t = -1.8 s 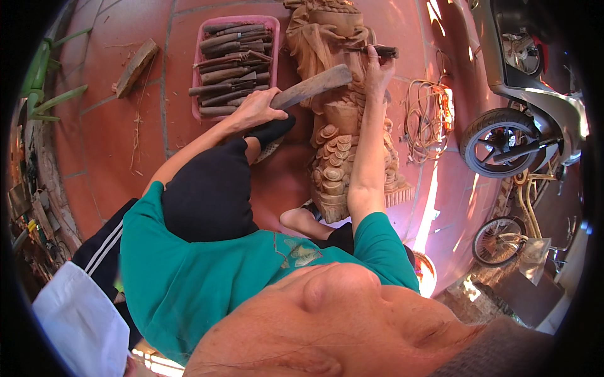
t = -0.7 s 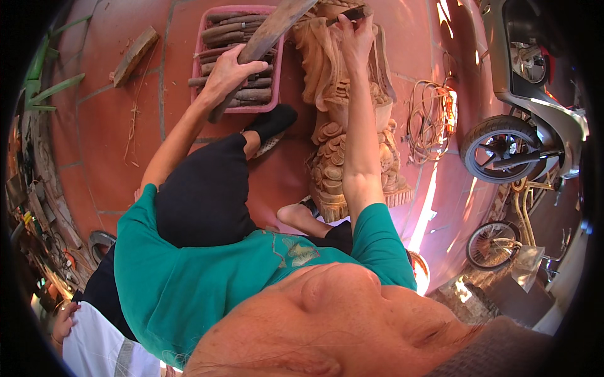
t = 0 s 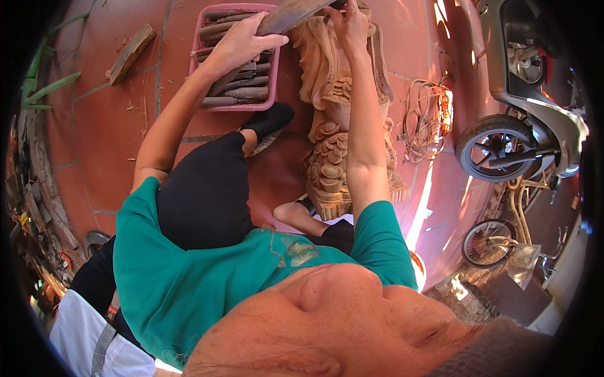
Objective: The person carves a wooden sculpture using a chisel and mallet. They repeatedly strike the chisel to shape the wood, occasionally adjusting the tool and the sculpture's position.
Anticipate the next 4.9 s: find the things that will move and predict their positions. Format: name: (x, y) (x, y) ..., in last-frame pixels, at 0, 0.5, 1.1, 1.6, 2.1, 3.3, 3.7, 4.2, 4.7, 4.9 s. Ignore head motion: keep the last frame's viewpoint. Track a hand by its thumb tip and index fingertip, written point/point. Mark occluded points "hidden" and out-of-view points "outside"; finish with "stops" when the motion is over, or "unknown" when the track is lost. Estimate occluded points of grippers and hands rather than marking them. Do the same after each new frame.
long wooden mallet: (272, 25) (277, 28) (287, 31) (280, 29) (294, 34) (318, 42) (287, 32) (291, 33) (286, 35) (290, 32)
dark-handled chisel: (338, 5) (347, 11) (349, 18) (353, 20) (348, 28) hidden (352, 29) (349, 25) stops
left hand: (286, 40)/(274, 23) (288, 42)/(283, 28) (294, 46)/(286, 29) (293, 45)/(284, 28) (304, 53)/(296, 31) (312, 68)/(302, 45) (294, 51)/(287, 32) (296, 52)/(287, 34) (294, 51)/(284, 35) (301, 51)/(291, 29)
right hand: (327, 7)/(340, 1) (334, 15)/(347, 9) (333, 16)/(344, 7) (337, 24)/(347, 19) (339, 24)/(347, 18) (361, 35)/(354, 26) (341, 30)/(352, 29) (336, 25)/(347, 26) (333, 23)/(345, 22) (335, 24)/(345, 21)

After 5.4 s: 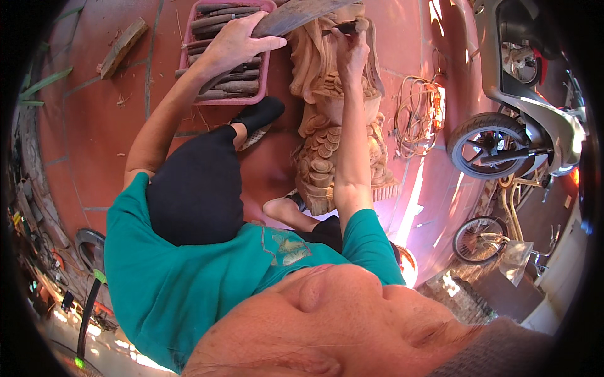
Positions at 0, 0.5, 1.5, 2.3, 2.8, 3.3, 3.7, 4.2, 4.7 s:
long wooden mallet: (272, 26) (284, 27) (288, 41) (289, 42) (272, 53) stops
dark-handled chisel: (345, 28) (340, 24) hidden hidden (342, 44) stops
left hand: (284, 42)/(273, 27) (292, 46)/(287, 25) (289, 64)/(284, 41) (288, 65)/(282, 40) (271, 72)/(265, 62) (270, 77)/(263, 68) stops
right hand: (333, 29)/(346, 23) (329, 28)/(341, 24) (330, 37)/(341, 26) (328, 36)/(337, 24) (331, 44)/(344, 37) stops

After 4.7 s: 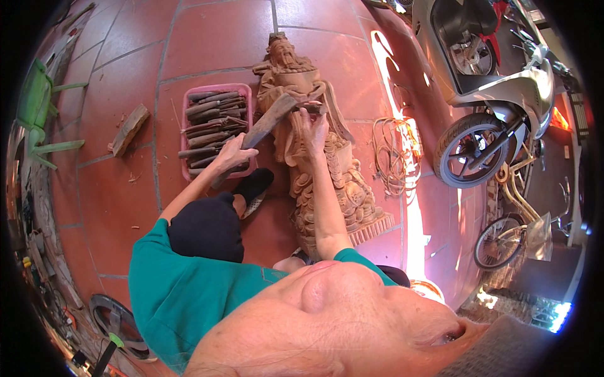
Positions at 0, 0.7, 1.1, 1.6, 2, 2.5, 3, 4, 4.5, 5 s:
long wooden mallet: (257, 133) (257, 133) (257, 134) (255, 135) (246, 123) (256, 118) (260, 116) (266, 116) (265, 118) (266, 123)
dark-handled chisel: (311, 108) (311, 109) (311, 109) (314, 109) (315, 109) (313, 103) (305, 96) (309, 106) (314, 108) (313, 114)
left hand: (257, 152)/(247, 144) (257, 152)/(249, 143) (257, 152)/(248, 143) (254, 155)/(248, 144) (250, 141)/(246, 126) (260, 137)/(254, 118) (263, 134)/(259, 111) (266, 134)/(261, 109) (265, 139)/(260, 115) (264, 143)/(260, 118)
right hand: (302, 109)/(310, 103) (302, 110)/(310, 103) (302, 109)/(310, 101) (304, 108)/(312, 102) (308, 109)/(316, 103) (304, 105)/(313, 97) (296, 99)/(305, 95) (298, 105)/(307, 101) (304, 109)/(312, 104) (303, 112)/(312, 101)

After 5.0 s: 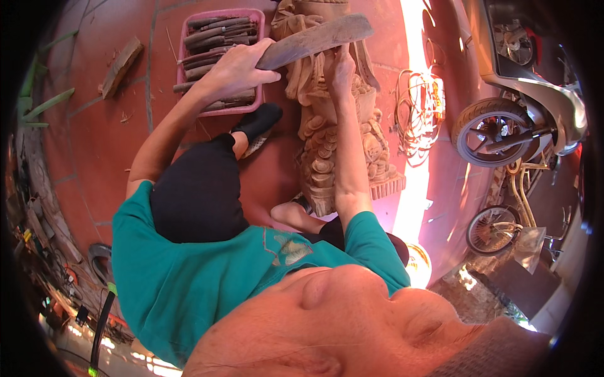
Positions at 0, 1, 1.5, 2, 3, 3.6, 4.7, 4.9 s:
long wooden mallet: (279, 54) (292, 61) (289, 61) (290, 61) stops
dark-handled chisel: (337, 50) hidden hidden hidden hidden (336, 67) stops
left hand: (275, 77)/(273, 47) (283, 83)/(285, 54) (281, 85)/(282, 55) (283, 84)/(283, 56) (283, 91)/(281, 67) stops
right hand: (325, 45)/(338, 36) (330, 57)/(336, 45) stops

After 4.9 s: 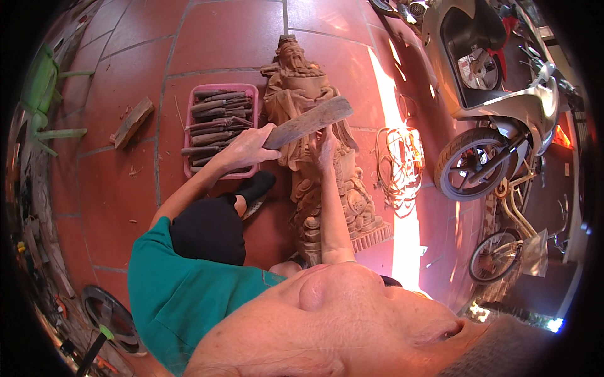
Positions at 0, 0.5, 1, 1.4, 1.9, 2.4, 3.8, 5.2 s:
dark-handled chisel: (319, 133) (319, 134) (319, 134) (318, 135) (318, 135) (319, 135) (319, 127) (323, 148)
left hand: (277, 155)/(270, 137) (277, 155)/(271, 136) (277, 155)/(271, 136) (277, 156)/(271, 136) (277, 157)/(271, 137) (277, 157)/(271, 137) (279, 146)/(278, 117) (280, 159)/(284, 135)
right hand: (312, 129)/(319, 118) (312, 129)/(318, 118) (311, 129)/(319, 116) (312, 129)/(319, 116) (311, 129)/(318, 120) (312, 129)/(317, 121) (308, 125)/(318, 121) (311, 143)/(319, 134)

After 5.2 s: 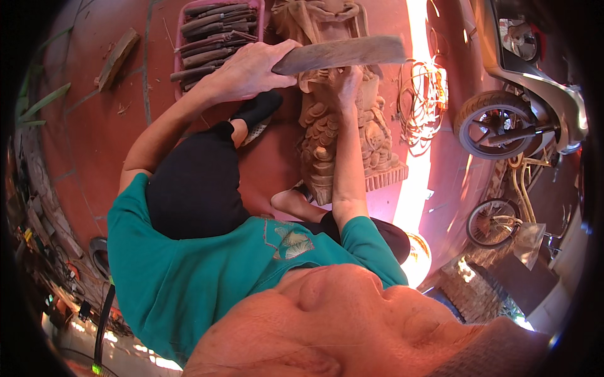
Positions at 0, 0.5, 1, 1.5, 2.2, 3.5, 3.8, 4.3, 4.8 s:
long wooden mallet: (298, 60) (233, 46) (242, 65) (244, 59) (249, 56) (262, 59) (263, 64) stops
dark-handled chisel: (342, 70) (353, 67) (334, 47) (313, 27) (305, 29) (311, 44) hidden hidden hidden
left hand: (289, 80)/(296, 52) (248, 62)/(240, 48) (248, 85)/(241, 72) (250, 78)/(241, 62) (257, 77)/(248, 60) (261, 85)/(256, 64) stops
right hand: (327, 62)/(338, 53) (338, 64)/(347, 58) (323, 45)/(332, 38) (298, 31)/(311, 24) (294, 32)/(303, 23) (303, 45)/(308, 33) (302, 45)/(308, 34) (301, 50)/(307, 40) (305, 49)/(308, 40)

